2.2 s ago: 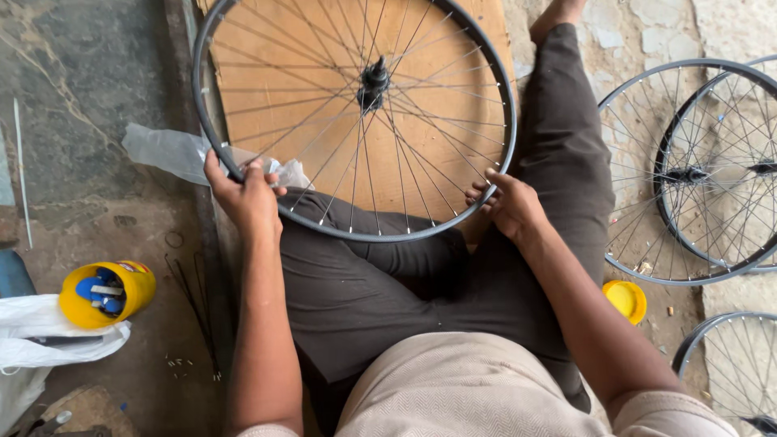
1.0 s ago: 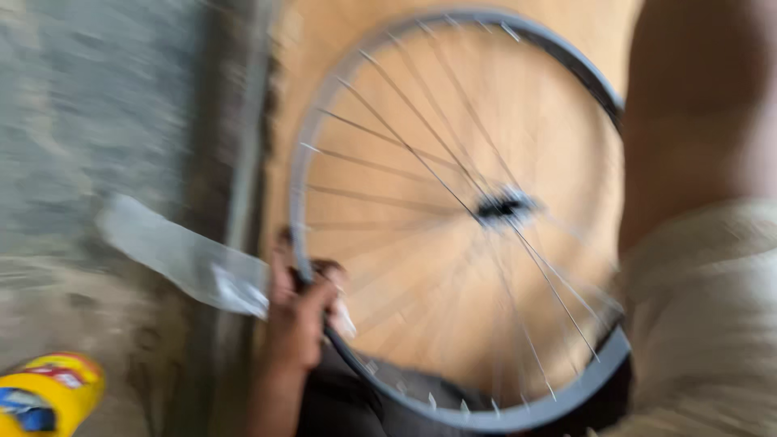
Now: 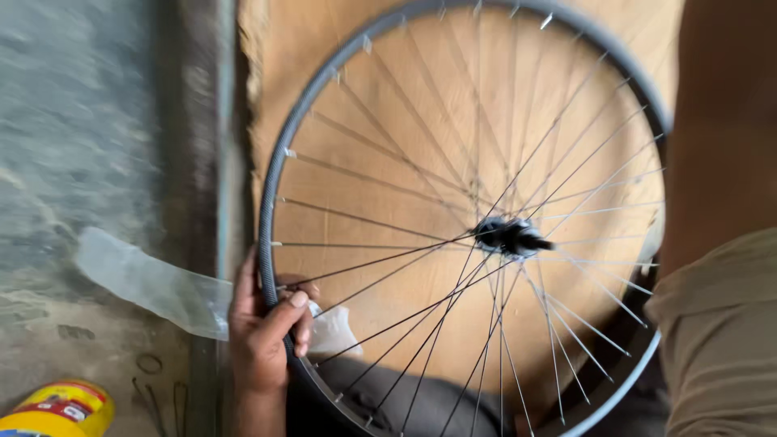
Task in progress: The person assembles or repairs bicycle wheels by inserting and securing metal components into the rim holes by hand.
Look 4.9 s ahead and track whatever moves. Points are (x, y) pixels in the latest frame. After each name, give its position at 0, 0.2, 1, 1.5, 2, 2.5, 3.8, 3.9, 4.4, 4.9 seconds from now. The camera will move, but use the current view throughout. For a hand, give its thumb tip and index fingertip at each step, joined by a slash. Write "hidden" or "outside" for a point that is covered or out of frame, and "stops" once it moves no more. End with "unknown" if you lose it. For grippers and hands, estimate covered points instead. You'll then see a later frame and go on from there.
black spoked bicycle wheel: (506, 237) (466, 190) (487, 203) (446, 191) (551, 265) outside outside outside outside outside
round silver spoke wrench: hidden hidden (498, 161) (466, 159) (663, 183) outside outside outside outside outside
left hand: (296, 298)/(268, 238) (279, 274)/(241, 220) (285, 288)/(242, 227) (255, 270)/(218, 209) (327, 349)/(290, 293) unknown
right hand: (572, 10)/(587, 11) (578, 16)/(591, 15) (555, 105)/(554, 94) (471, 151)/(479, 141) (645, 177)/(672, 153) outside outside outside outside outside

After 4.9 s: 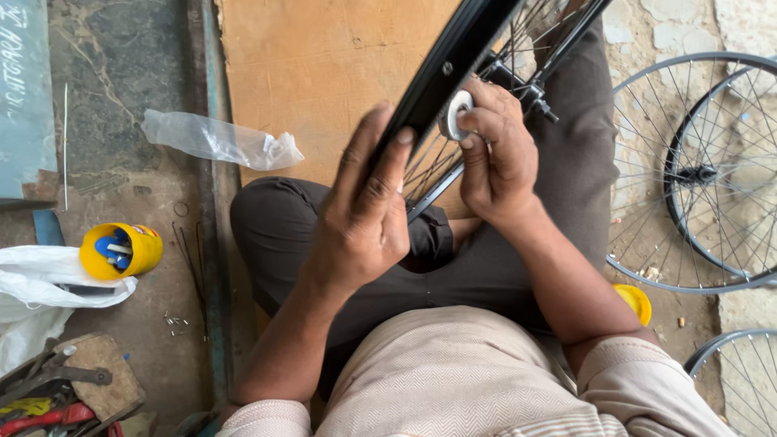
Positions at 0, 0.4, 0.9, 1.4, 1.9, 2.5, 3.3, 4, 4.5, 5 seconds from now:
black spoked bicycle wheel: (512, 83) (515, 87) (496, 78) (484, 71) (489, 82) (512, 97) (517, 96) (501, 98) (508, 88) (502, 89)
round silver spoke wrench: (459, 115) (453, 128) hidden hidden hidden hidden hidden hidden (481, 110) (511, 132)
left hand: (391, 176)/(403, 134) (419, 185)/(414, 134) (466, 193)/(429, 130) (492, 203)/(440, 139) (499, 199)/(448, 137) (496, 201)/(445, 142) (419, 166)/(423, 115) (466, 185)/(405, 116) (485, 193)/(429, 122) (459, 194)/(445, 153)
right hand: (455, 130)/(458, 123) (455, 139)/(436, 120) (452, 118)/(457, 105) (472, 119)/(497, 108) (504, 169)/(524, 140) (503, 204)/(505, 135) (444, 87)/(414, 92) (443, 146)/(450, 105) (461, 119)/(470, 69) (515, 157)/(523, 122)

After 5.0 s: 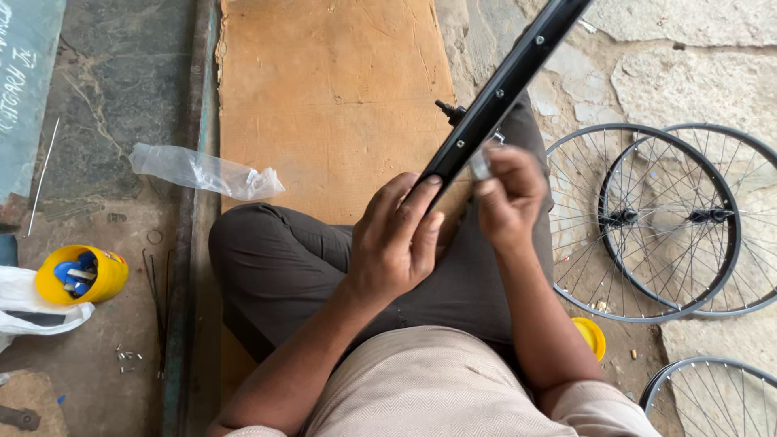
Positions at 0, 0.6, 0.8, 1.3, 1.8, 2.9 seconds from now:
black spoked bicycle wheel: (476, 124) (483, 129) (479, 131) (487, 130) (475, 130) (477, 146)
round silver spoke wrench: (481, 163) (470, 181) (470, 175) (469, 159) hidden hidden
left hand: (443, 209)/(432, 174) (463, 206)/(462, 169) (463, 201)/(459, 167) (482, 209)/(444, 156) (484, 201)/(439, 156) (498, 215)/(443, 158)
right hand: (484, 184)/(488, 157) (443, 178)/(458, 145) (460, 202)/(466, 166) (454, 166)/(458, 142) (478, 196)/(481, 174) (516, 191)/(500, 182)

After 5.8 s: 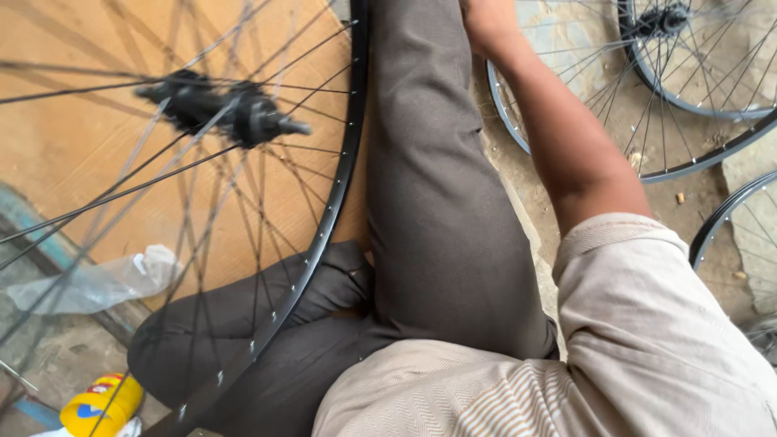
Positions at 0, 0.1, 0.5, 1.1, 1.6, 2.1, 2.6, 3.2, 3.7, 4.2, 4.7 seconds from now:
black spoked bicycle wheel: (221, 107) (232, 106) (254, 183) (190, 310) (197, 344) (199, 341) (197, 371) (142, 436) (174, 399) (170, 407) (189, 390)
round silver spoke wrench: hidden hidden (503, 16) (253, 309) (176, 323) (169, 332) (202, 311) (242, 286) (270, 301) (270, 306) (267, 310)
left hand: (121, 334)/(82, 326) (126, 339)/(83, 334) (164, 384)/(111, 402) (136, 385)/(53, 408) (141, 415)/(90, 417) (158, 420)/(106, 423) (185, 427)/(134, 434) outside outside/(189, 434) outside (287, 429)/(206, 432)

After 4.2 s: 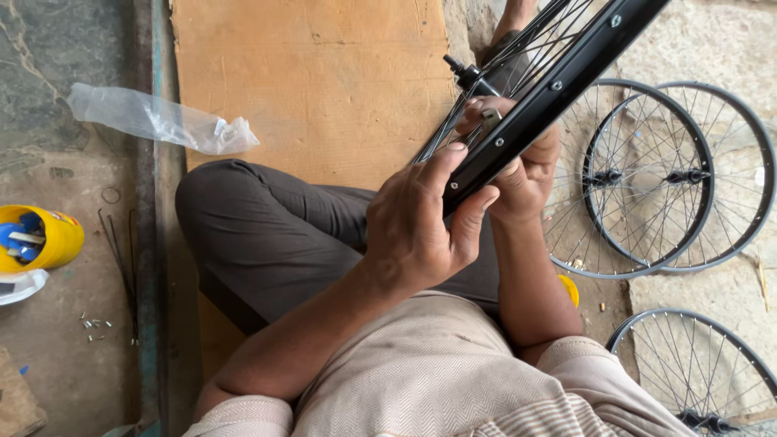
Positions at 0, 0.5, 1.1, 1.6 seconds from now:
black spoked bicycle wheel: (488, 92) (498, 93) (505, 73) (520, 71)
round silver spoke wrench: (489, 119) (485, 121) (479, 124) (502, 135)
left hand: (496, 191)/(455, 147) (485, 183)/(458, 141) (463, 164)/(469, 114) (479, 173)/(489, 128)
right hand: (503, 159)/(502, 127) (506, 147)/(512, 132) (489, 115)/(470, 97) (497, 158)/(474, 95)

